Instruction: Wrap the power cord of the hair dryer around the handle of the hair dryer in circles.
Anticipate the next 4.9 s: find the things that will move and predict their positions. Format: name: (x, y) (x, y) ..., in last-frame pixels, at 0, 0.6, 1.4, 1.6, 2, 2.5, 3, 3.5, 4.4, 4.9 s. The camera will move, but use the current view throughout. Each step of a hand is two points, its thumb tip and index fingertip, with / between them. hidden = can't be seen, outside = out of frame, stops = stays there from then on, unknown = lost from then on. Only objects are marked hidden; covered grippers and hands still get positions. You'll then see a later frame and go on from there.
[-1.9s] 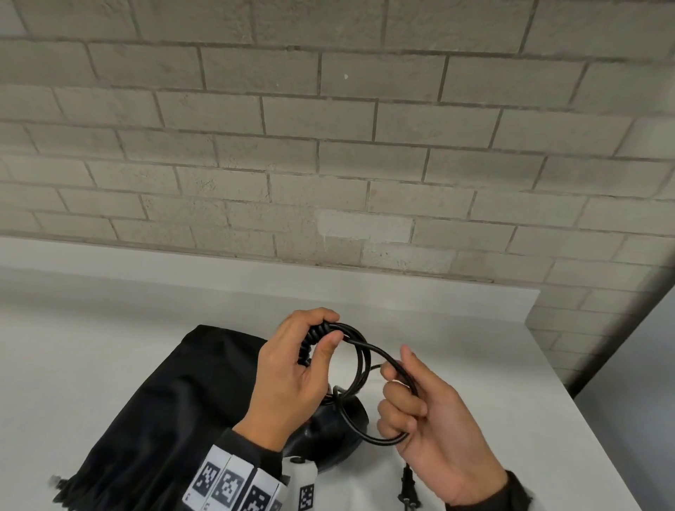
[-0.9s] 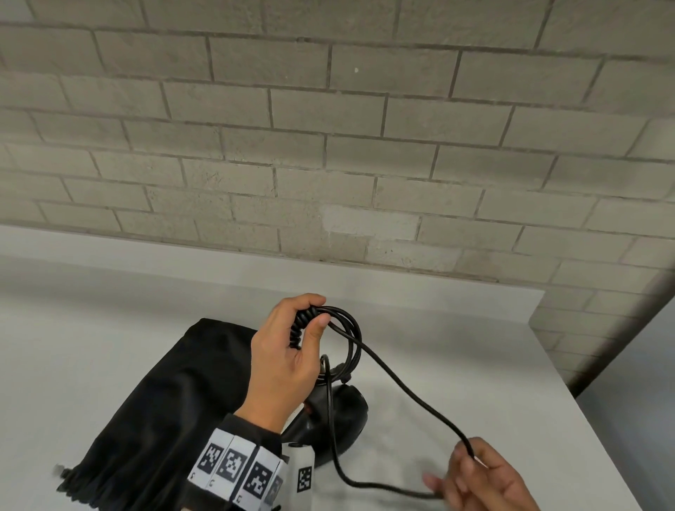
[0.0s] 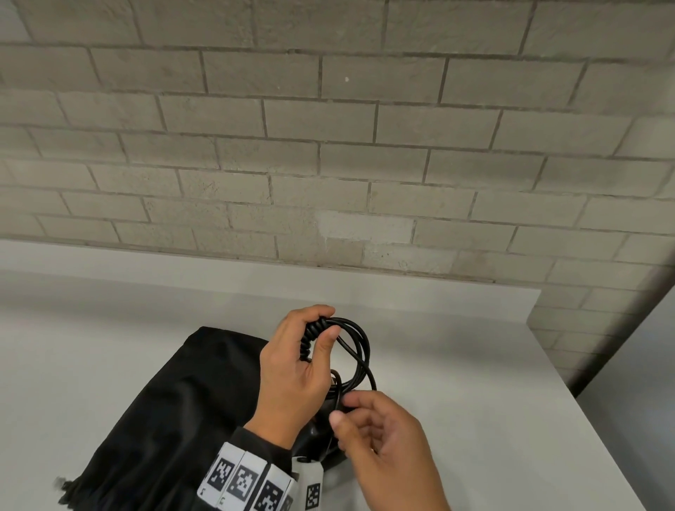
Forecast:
black hair dryer with power cord: (327, 410) (330, 401) (340, 412) (341, 418) (345, 418) (351, 417) (350, 412) stops
left hand: (332, 327)/(332, 311) (318, 320)/(316, 304) (334, 333)/(334, 316) (351, 345)/(339, 320) (362, 357)/(328, 303) (352, 352)/(341, 342) (357, 345)/(344, 331) (350, 340)/(329, 314) (351, 347)/(347, 322) (354, 350)/(345, 321)
right hand: (329, 419)/(336, 409) (506, 389)/(472, 387) (370, 391)/(369, 364) (385, 354)/(374, 348) (357, 315)/(350, 286) (363, 328)/(353, 330) (358, 362)/(353, 359) (353, 359)/(372, 342) (372, 345)/(376, 381) (394, 367)/(385, 351)

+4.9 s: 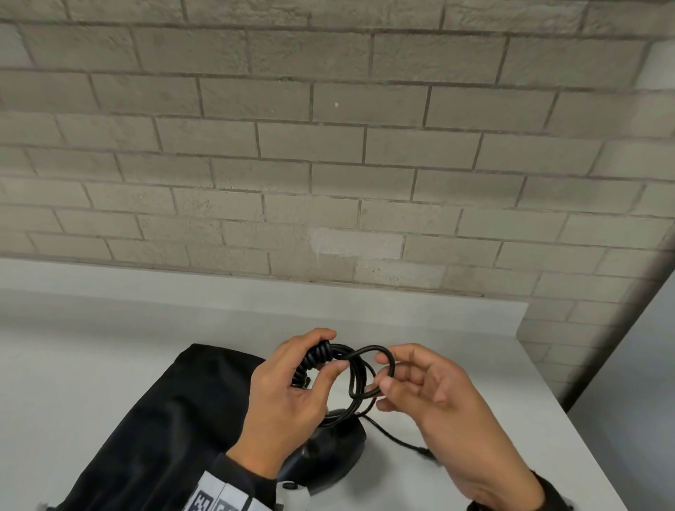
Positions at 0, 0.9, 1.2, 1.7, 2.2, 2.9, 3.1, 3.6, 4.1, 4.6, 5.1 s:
left hand: (343, 365)/(334, 337) (332, 354)/(325, 330) (331, 355)/(324, 331) (330, 351)/(322, 327) (337, 357)/(330, 331) (339, 358)/(332, 334) (336, 356)/(330, 332) (344, 360)/(336, 337) (354, 372)/(346, 345) (349, 374)/(331, 331) (333, 352)/(337, 348)
right hand: (382, 381)/(373, 365) (434, 446)/(408, 411) (443, 435)/(420, 440) (466, 480)/(509, 510) (529, 426)/(529, 451) (333, 480)/(335, 447) (365, 464)/(357, 467) (408, 465)/(407, 447) (392, 340)/(383, 331) (344, 343)/(340, 348) (335, 401)/(342, 399)

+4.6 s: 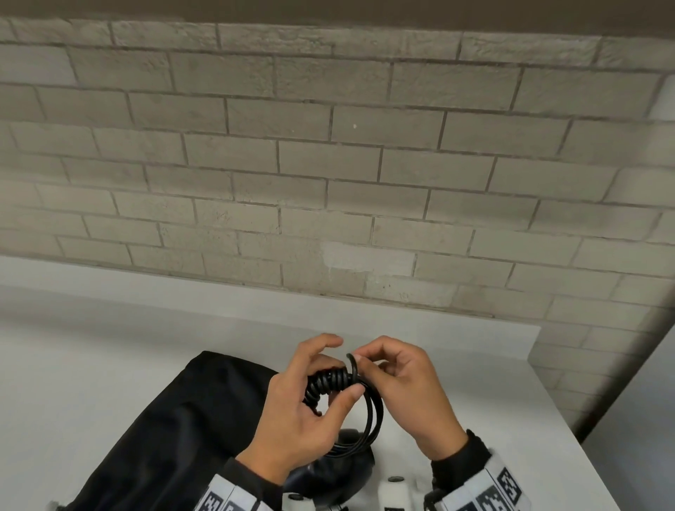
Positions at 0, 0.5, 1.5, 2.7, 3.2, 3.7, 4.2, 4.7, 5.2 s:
black hair dryer with power cord: (344, 447) (341, 442) (339, 428) (334, 428) (327, 424) (327, 430) (326, 430) (333, 439) (338, 444)
left hand: (360, 389)/(344, 345) (345, 366)/(348, 362) (341, 361)/(339, 343) (339, 354)/(338, 337) (319, 346)/(317, 330) (324, 350)/(322, 334) (326, 353)/(324, 337) (360, 384)/(339, 347) (351, 377)/(345, 368)
right hand: (355, 357)/(351, 363) (345, 415)/(351, 413) (345, 370)/(350, 409) (364, 477)/(391, 475) (420, 477)/(399, 484) (433, 490)/(436, 487) (354, 444)/(371, 400) (372, 346)/(363, 338) (355, 348)/(351, 354)

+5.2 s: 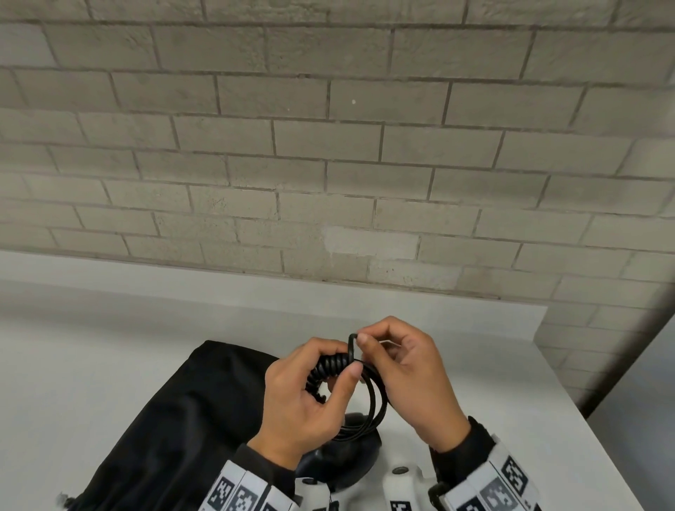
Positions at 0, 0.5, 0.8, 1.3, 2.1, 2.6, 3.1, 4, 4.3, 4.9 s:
black hair dryer with power cord: (347, 434) (346, 433) (349, 433) (346, 428) (342, 431) (341, 423) (350, 434) (340, 418) stops
left hand: (359, 365)/(352, 356) (347, 358)/(345, 340) (350, 358)/(353, 343) (356, 353)/(362, 338) (359, 356)/(360, 332) (344, 345)/(342, 318) (365, 355)/(360, 334) (341, 339)/(340, 321) (345, 344)/(345, 325) (345, 342)/(343, 325)
right hand: (361, 335)/(357, 341) (354, 390)/(350, 367) (355, 383)/(355, 383) (353, 373)/(353, 372) (351, 375)/(336, 397) (361, 394)/(354, 389) (419, 423)/(417, 448) (462, 510)/outside (470, 503)/(450, 483) (407, 449)/(418, 413)

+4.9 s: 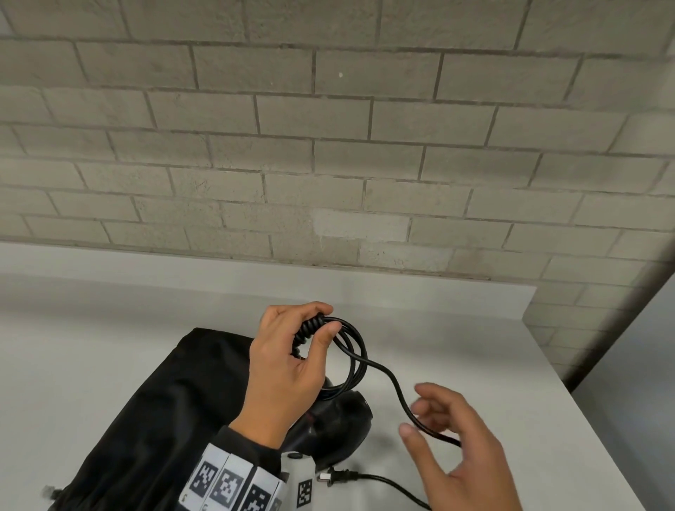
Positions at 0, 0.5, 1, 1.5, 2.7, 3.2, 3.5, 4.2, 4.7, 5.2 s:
black hair dryer with power cord: (332, 407) (331, 415) (339, 424) (337, 424) (334, 421) (329, 419) (333, 419) (337, 421) (339, 422) (340, 412)
left hand: (334, 326)/(332, 309) (343, 331)/(339, 313) (365, 364)/(351, 332) (356, 360)/(335, 322) (339, 339)/(335, 319) (345, 339)/(339, 326) (347, 337)/(336, 321) (345, 333)/(344, 317) (351, 335)/(349, 320) (341, 328)/(341, 314)
right hand: (398, 431)/(408, 395) (387, 370)/(376, 367) (360, 323)/(345, 320) (357, 326)/(351, 326) (343, 377)/(347, 371) (334, 377)/(329, 366) (342, 364)/(338, 397) (363, 386)/(350, 400) (366, 436)/(374, 422) (401, 445)/(368, 426)

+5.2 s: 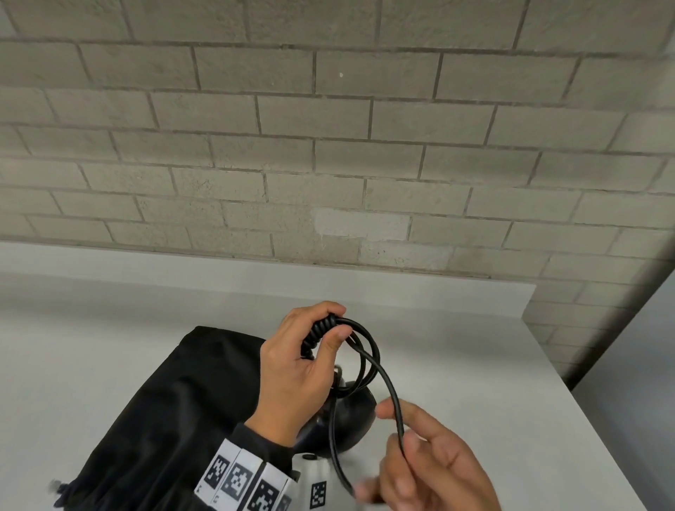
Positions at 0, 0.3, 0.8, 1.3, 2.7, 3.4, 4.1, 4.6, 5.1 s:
black hair dryer with power cord: (341, 406) (338, 400) (337, 399) (341, 405) (346, 423) (345, 419) (341, 412) (340, 413) (334, 415)
left hand: (342, 324)/(342, 310) (338, 323)/(337, 307) (335, 323)/(335, 307) (346, 328)/(343, 310) (364, 355)/(351, 335) (356, 345)/(349, 331) (356, 347)/(359, 326) (356, 341)/(353, 321) (349, 339)/(342, 316)
right hand: (400, 437)/(369, 420) (402, 487)/(416, 480) (487, 469)/(452, 446) (388, 451)/(391, 404) (366, 334)/(359, 328) (364, 369)/(353, 369) (356, 365)/(350, 361) (349, 373)/(341, 380) (336, 386)/(343, 406)

